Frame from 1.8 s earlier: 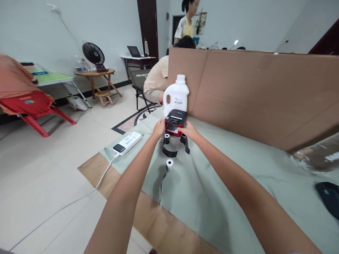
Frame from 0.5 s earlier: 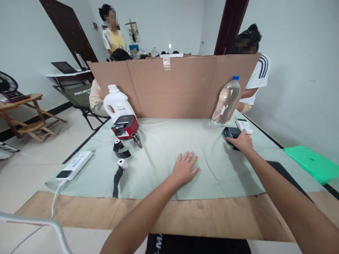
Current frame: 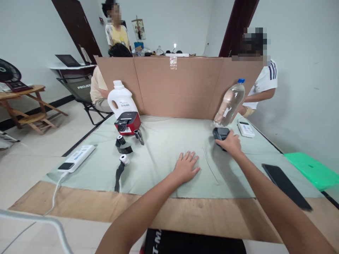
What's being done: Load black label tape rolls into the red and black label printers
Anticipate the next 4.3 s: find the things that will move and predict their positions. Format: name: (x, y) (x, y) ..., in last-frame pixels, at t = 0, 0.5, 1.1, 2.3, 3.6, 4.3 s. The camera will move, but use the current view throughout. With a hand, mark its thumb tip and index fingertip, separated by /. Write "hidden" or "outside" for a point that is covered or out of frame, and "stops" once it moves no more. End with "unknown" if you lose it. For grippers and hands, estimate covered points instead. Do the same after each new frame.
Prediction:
black label printer: (221, 136) (184, 137) (170, 135) (178, 154) stops
left hand: (200, 168)/(199, 157) (198, 169)/(198, 159) (196, 168)/(198, 158) (170, 148)/(173, 146) (170, 149)/(169, 152) (170, 149)/(170, 152)
right hand: (215, 140)/(231, 131) (181, 141)/(194, 129) (166, 140)/(178, 126) (171, 155)/(186, 143) (187, 146)/(184, 139) (185, 133)/(185, 137)

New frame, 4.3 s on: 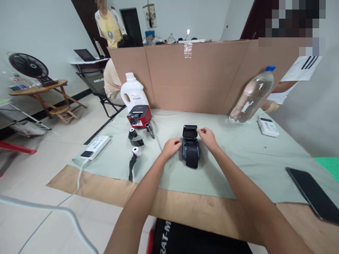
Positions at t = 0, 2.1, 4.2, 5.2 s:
black label tape roll: (132, 133) (147, 130) hidden hidden
right hand: (197, 129)/(197, 134) (149, 132)/(148, 126) (195, 132)/(193, 130) (189, 141)/(191, 137)

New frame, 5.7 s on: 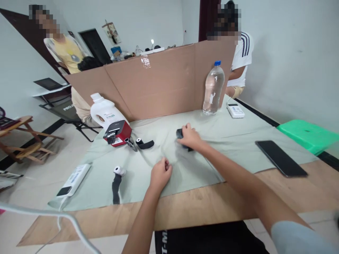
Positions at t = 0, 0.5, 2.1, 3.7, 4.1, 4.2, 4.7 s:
red and black label printer: (118, 133) (118, 133) (118, 133) (117, 133) (121, 130) (124, 129) (132, 125)
black label printer: (184, 138) (224, 123) (228, 122) stops
thin black label tape roll: (129, 143) (129, 143) (123, 147) (122, 154) stops
left hand: (168, 166)/(167, 166) (169, 166)/(170, 167) (169, 161)/(169, 156) (169, 161)/(170, 159) (102, 158)/(106, 161) (95, 136)/(93, 136) (114, 129)/(117, 127)
right hand: (180, 140)/(183, 132) (216, 123)/(219, 115) (124, 144)/(123, 143) (115, 143)/(120, 139) unknown

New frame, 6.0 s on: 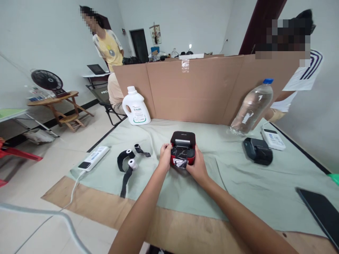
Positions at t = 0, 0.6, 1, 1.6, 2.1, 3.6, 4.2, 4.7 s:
right hand: (184, 161)/(193, 143) (187, 143)/(183, 144) (185, 143)/(182, 144) (185, 146)/(183, 147) (183, 140)/(180, 142) (181, 148)/(179, 144) (181, 149)/(179, 143) (179, 141)/(174, 133)

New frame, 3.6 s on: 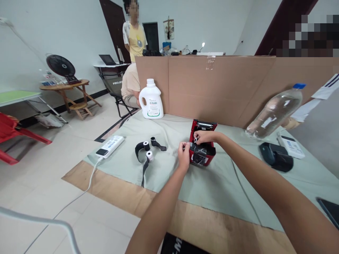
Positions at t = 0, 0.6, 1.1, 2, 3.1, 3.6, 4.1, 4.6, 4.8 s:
red and black label printer: (202, 147) (203, 147) (201, 148) (218, 142) stops
black label tape roll: (198, 139) (198, 140) (200, 133) (225, 139) (206, 148) (200, 152) (192, 154) (189, 155) (189, 156)
left hand: (188, 143)/(188, 148) (188, 143)/(188, 148) (184, 140)/(186, 145) (230, 154)/(218, 148) (202, 157)/(200, 162) (199, 156)/(197, 146) (194, 161)/(193, 151) (186, 160)/(185, 148) (190, 161)/(188, 150)
right hand: (198, 145)/(197, 141) (199, 146)/(196, 140) (202, 137)/(196, 129) (230, 141)/(223, 126) (212, 147)/(202, 144) (203, 151)/(193, 142) (194, 157)/(192, 156) (196, 157)/(186, 150) (196, 157)/(185, 150)

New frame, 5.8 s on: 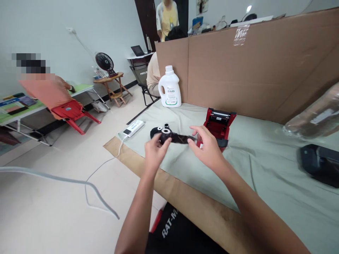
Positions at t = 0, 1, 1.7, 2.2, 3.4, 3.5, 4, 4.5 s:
black label tape roll: (159, 131) (159, 131) (161, 130) (183, 124) (214, 134) (213, 134) (214, 135) hidden
black label tape roll: (165, 135) (160, 123) stops
left hand: (170, 138)/(167, 138) (160, 128)/(160, 122) (160, 132)/(161, 128) (181, 126)/(176, 123) (209, 147)/(211, 141) (210, 148)/(212, 142) (206, 148)/(215, 145) (206, 150)/(213, 146)
right hand: (189, 141)/(187, 131) (172, 163)/(168, 158) (172, 164)/(168, 159) (199, 129)/(198, 128) (215, 131)/(212, 132) (214, 131)/(211, 133) (231, 123)/(229, 123) (226, 136)/(228, 128)

